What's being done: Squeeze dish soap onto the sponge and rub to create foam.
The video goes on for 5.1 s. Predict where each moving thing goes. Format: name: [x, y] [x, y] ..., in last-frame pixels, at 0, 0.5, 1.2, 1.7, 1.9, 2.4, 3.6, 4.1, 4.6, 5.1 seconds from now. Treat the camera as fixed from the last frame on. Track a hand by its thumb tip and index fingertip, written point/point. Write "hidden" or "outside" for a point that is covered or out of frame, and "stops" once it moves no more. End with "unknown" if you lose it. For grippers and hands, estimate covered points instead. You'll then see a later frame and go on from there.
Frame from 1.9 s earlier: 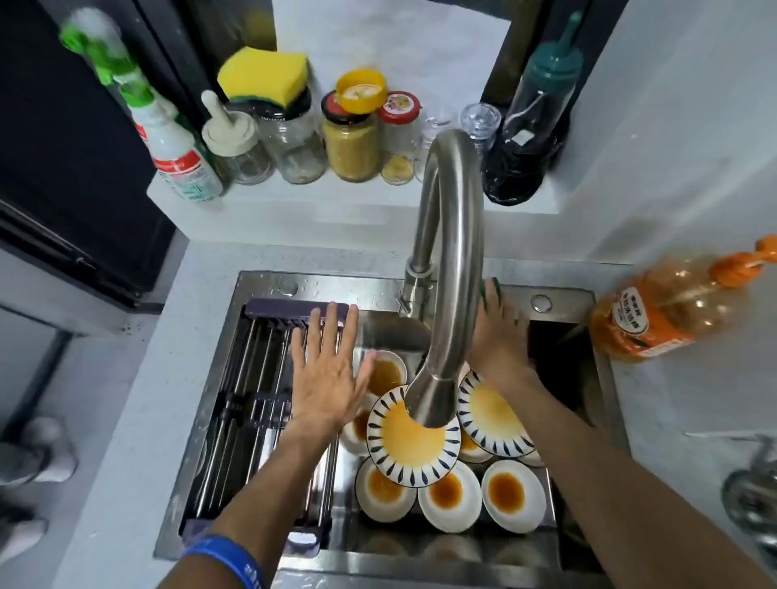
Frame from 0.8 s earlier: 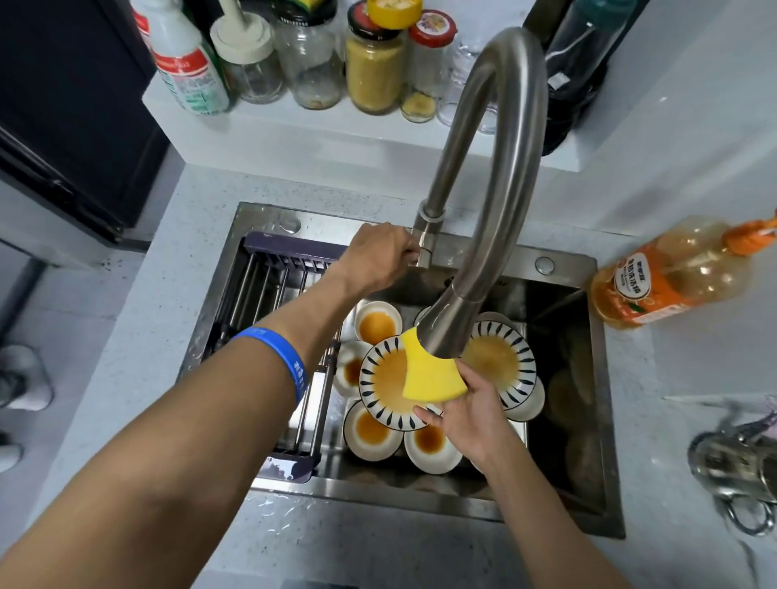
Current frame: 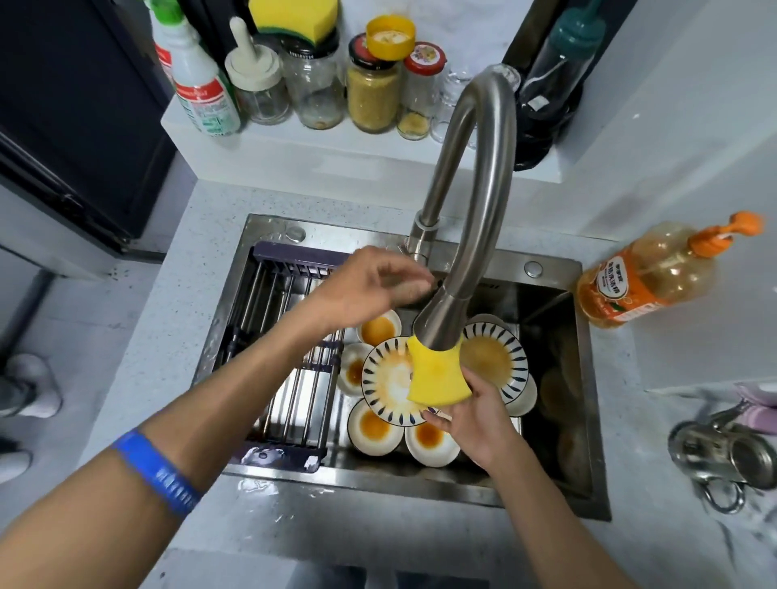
yellow and green sponge: [437, 373] [525, 385] [598, 347] [658, 264] [686, 255] [687, 249] [495, 320] [450, 332] [418, 316] [441, 346]
curved steel faucet spout: [495, 164] [566, 94] [556, 75] stops
left hand: [421, 295]/[431, 280] [617, 246]/[599, 239] [613, 324]/[588, 317] [659, 246]/[638, 249] [679, 241]/[675, 238] [682, 235]/[674, 233] [492, 316]/[497, 310] [443, 325]/[456, 329] [412, 319]/[432, 312] [427, 349]/[446, 340]
right hand: [458, 363]/[435, 363] [539, 388]/[524, 379] [614, 346]/[604, 338] [738, 209]/[701, 220] [737, 215]/[707, 217] [738, 216]/[706, 219] [490, 328]/[489, 322] [451, 334]/[446, 334] [418, 340]/[406, 312] [437, 357]/[426, 334]

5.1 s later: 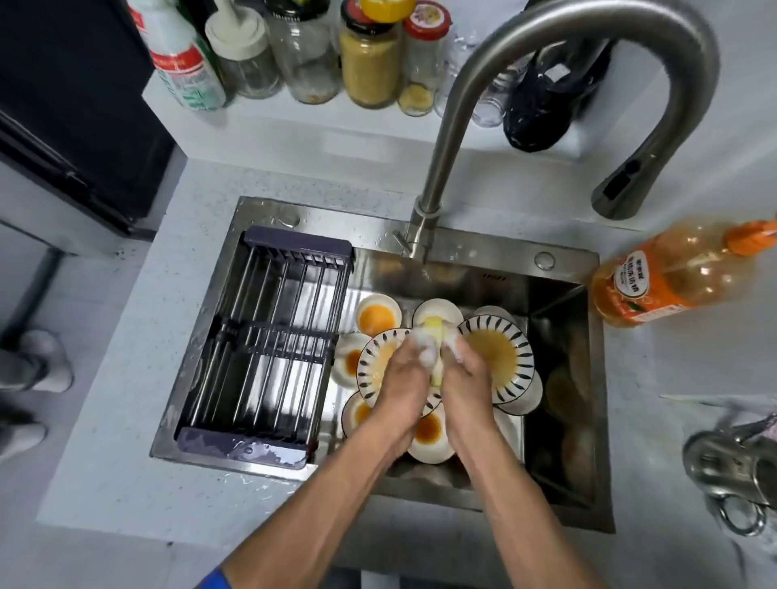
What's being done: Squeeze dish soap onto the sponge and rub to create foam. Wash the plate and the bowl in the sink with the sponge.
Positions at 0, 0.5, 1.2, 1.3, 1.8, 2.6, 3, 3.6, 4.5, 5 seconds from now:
yellow and green sponge: [435, 344] [423, 378] [400, 362] [407, 368] [414, 354] [391, 354] [411, 353] [393, 363] [391, 362] [459, 357]
white plate with blue striped rim: [398, 370] [398, 370] [401, 372] [406, 370] [407, 369] [416, 374] [410, 365] [419, 358] [416, 363] [398, 365]
left hand: [419, 345]/[439, 337] [410, 363]/[425, 355] [373, 389]/[374, 372] [374, 393]/[379, 368] [368, 374]/[373, 355] [370, 353]/[385, 350] [368, 348]/[383, 346] [369, 342]/[388, 341] [365, 345]/[383, 343] [366, 354]/[369, 346]
right hand: [430, 355]/[418, 329] [403, 382]/[409, 355] [392, 387]/[403, 341] [388, 397]/[397, 355] [404, 378]/[403, 340] [402, 374]/[389, 340] [410, 373]/[400, 342] [398, 374]/[384, 340] [392, 374]/[381, 339] [446, 345]/[450, 331]

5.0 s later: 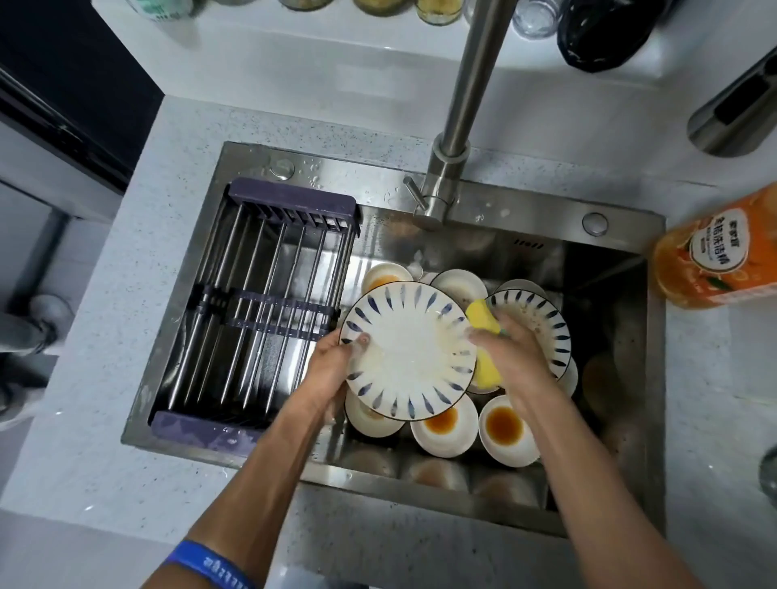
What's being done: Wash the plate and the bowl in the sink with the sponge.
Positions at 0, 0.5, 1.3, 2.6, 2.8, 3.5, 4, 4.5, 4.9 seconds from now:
yellow and green sponge: [483, 342] [484, 382] [406, 322] [431, 325] [424, 347] [418, 323] [408, 312] [391, 303] [412, 291]
white plate with blue striped rim: [408, 351] [419, 336] [428, 343] [435, 322] [423, 327] [401, 332] [423, 348] [422, 332] [409, 336]
left hand: [370, 336]/[374, 326] [374, 322]/[363, 304] [373, 320]/[388, 312] [383, 340]/[405, 337] [379, 346]/[395, 353] [403, 341]/[393, 318] [415, 359]/[408, 326] [403, 356]/[396, 319] [397, 357]/[388, 323]
right hand: [467, 328]/[473, 311] [461, 339]/[465, 325] [399, 353]/[399, 311] [443, 375]/[417, 332] [413, 371]/[412, 322] [420, 334]/[427, 284] [417, 315]/[415, 275] [409, 335]/[387, 297] [416, 319]/[403, 279]

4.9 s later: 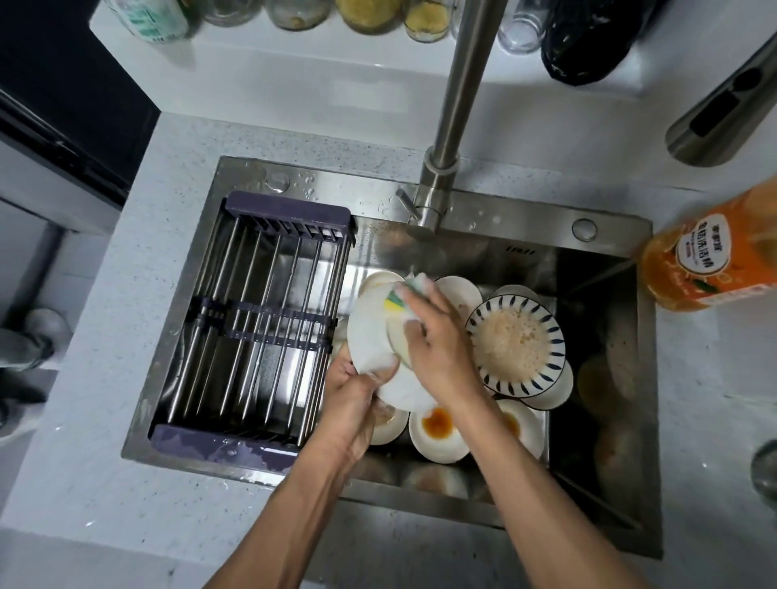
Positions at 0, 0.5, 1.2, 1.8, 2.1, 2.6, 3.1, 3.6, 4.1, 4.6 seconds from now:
yellow and green sponge: [407, 300] [474, 364] [450, 351] [403, 375] [467, 386] [464, 354] [362, 295] [384, 307] [515, 360] [531, 373]
white plate with blue striped rim: [403, 346] [412, 341] [426, 362] [397, 354] [406, 383] [400, 362] [328, 302] [303, 304] stops
white plate with blue striped rim: [514, 345] [514, 345] [514, 345] [514, 345] [514, 345] [514, 345] [514, 345] [514, 345] [514, 343] [461, 357]
left hand: [394, 366]/[384, 332] [375, 414]/[414, 372] [383, 354]/[399, 346] [343, 339]/[364, 338] [350, 364]/[367, 357] [346, 359]/[360, 362] [287, 373]/[303, 373] [316, 361]/[328, 358] [472, 363]/[473, 354] [424, 389]/[421, 364]
right hand: [411, 327]/[397, 289] [451, 330]/[461, 325] [437, 365]/[440, 330] [417, 389]/[410, 340] [437, 384]/[451, 356] [457, 354]/[454, 344] [356, 299]/[363, 283] [367, 312]/[388, 295] [513, 357]/[514, 349] [528, 371]/[534, 355]

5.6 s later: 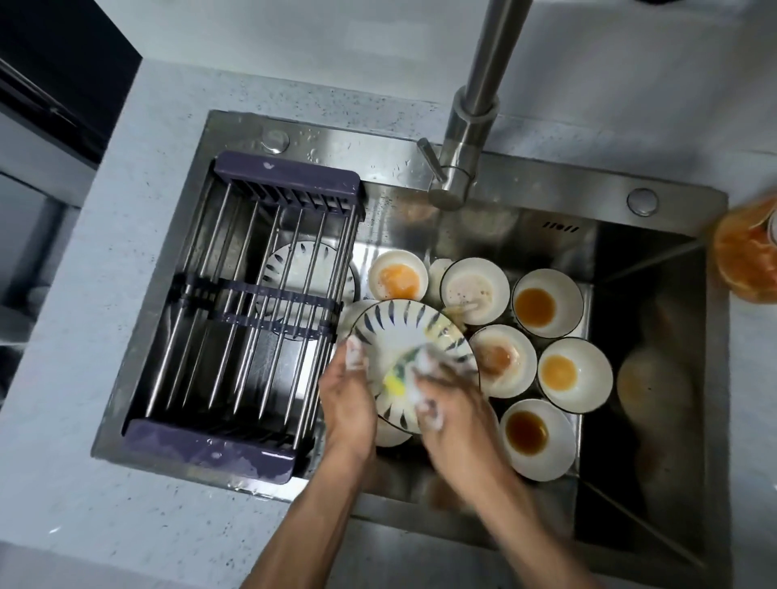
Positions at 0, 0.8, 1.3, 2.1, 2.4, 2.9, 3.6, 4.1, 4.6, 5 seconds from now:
yellow and green sponge: [410, 375] [425, 353] [402, 356] [407, 386] [422, 369] [499, 357] [417, 298] [422, 307] [438, 340] [424, 348]
white plate with blue striped rim: [413, 364] [420, 357] [434, 351] [420, 360] [428, 341] [430, 354] [437, 352] [442, 352] [423, 330] [433, 346]
left hand: [365, 351]/[378, 338] [370, 332]/[384, 324] [372, 339]/[387, 319] [363, 324]/[378, 312] [384, 299]/[406, 306] [409, 343]/[410, 331] [431, 375]/[426, 335] [426, 371]/[427, 330] [401, 342]/[403, 320] [411, 356]/[410, 331]
right hand: [415, 392]/[395, 359] [423, 389]/[414, 327] [415, 386]/[395, 337] [411, 421]/[394, 369] [428, 398]/[429, 353] [489, 319]/[481, 317] [424, 344]/[403, 307] [429, 337]/[416, 300] [436, 390]/[418, 348] [442, 375]/[426, 330]

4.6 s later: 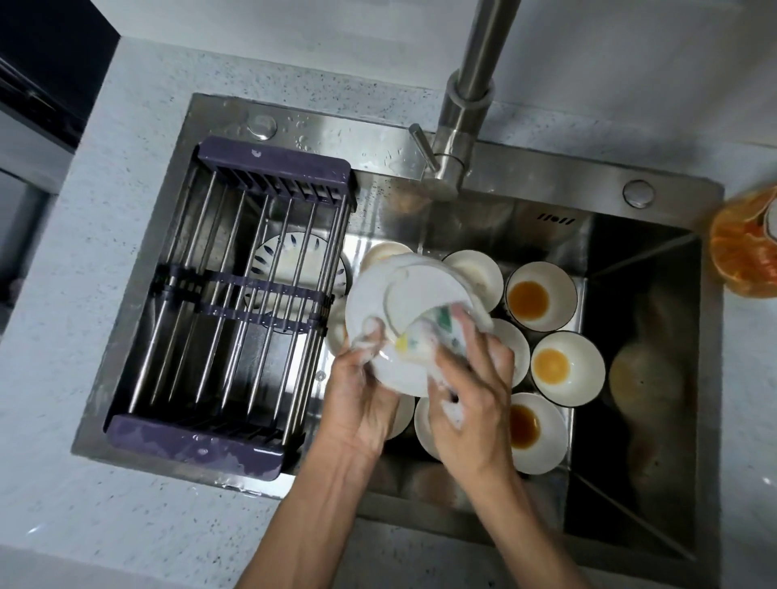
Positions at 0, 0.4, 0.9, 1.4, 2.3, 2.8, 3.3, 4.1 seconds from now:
yellow and green sponge: [431, 334] [418, 342] [454, 286] [463, 318] [368, 294] [402, 337] [447, 325] [431, 349]
white plate with blue striped rim: [416, 323] [427, 339] [428, 346] [415, 323] [300, 280] stops
small white bowl: [341, 325] [341, 325] [341, 325] [341, 325] [341, 325] [341, 325] [384, 326] [395, 327]
left hand: [394, 336]/[396, 313] [404, 350]/[403, 325] [406, 357]/[401, 324] [401, 372]/[411, 327] [340, 396]/[354, 351] [388, 385]/[390, 374] [383, 362]/[377, 342] [407, 338]/[383, 305]
right hand: [429, 385]/[411, 342] [435, 370]/[420, 324] [470, 307]/[455, 269] [456, 302]/[458, 287] [340, 282]/[361, 268] [378, 336]/[393, 328] [431, 330]/[435, 315] [423, 346]/[440, 329]

